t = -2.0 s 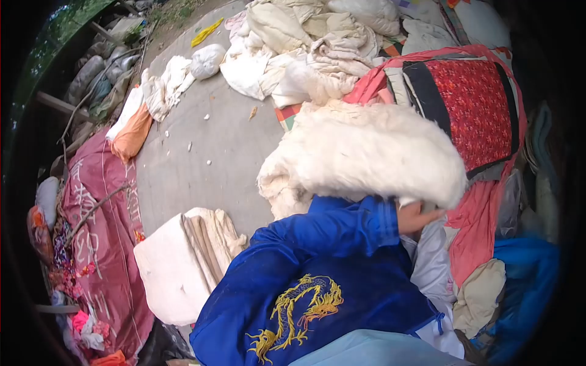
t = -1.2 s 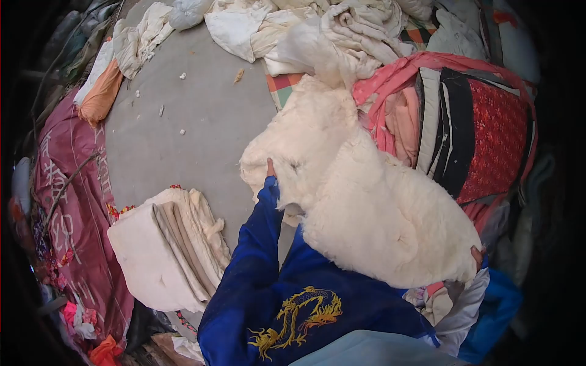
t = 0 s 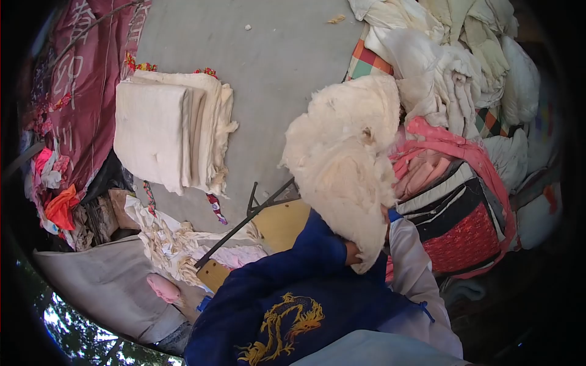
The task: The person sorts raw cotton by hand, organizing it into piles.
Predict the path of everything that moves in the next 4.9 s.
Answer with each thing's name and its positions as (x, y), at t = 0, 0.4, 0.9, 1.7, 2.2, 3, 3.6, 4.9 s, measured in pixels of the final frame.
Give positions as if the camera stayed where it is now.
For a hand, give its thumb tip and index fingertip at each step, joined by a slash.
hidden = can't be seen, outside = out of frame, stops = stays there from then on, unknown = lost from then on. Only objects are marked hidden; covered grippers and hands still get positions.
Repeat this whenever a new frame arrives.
cream raw cotton batting sheet: (346, 160) (339, 153) (324, 116) (348, 120) (373, 143) (87, 82) (38, 163) (115, 161)
left hand: (369, 261)/(373, 255) (348, 249)/(353, 237) (286, 172)/(270, 168) (324, 111)/(320, 106) (373, 180)/(376, 177) (53, 127)/(60, 115) (32, 164)/(31, 182) (137, 151)/(149, 145)
right hand: (371, 201)/(369, 202) (389, 178)/(402, 174) (354, 151)/(365, 145) (372, 153)/(366, 159) (419, 187)/(412, 192) (181, 56)/(190, 67) (75, 126)/(79, 130) (103, 133)/(105, 133)

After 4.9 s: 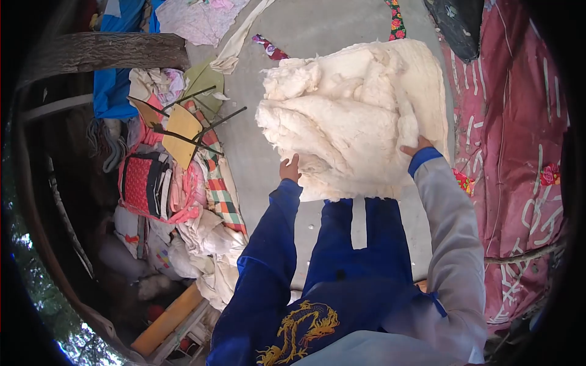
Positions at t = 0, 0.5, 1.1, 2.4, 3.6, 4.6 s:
cream raw cotton batting sheet: (337, 124) (357, 131) hidden (363, 124) (353, 128) (362, 131)
left hand: (296, 154)/(290, 160) (287, 138)/(291, 137) (64, 190)/(69, 157) (299, 177)/(306, 168) (306, 160)/(308, 158) (261, 190)/(267, 172)
right hand: (403, 149)/(415, 137) (480, 173)/(477, 167) unknown

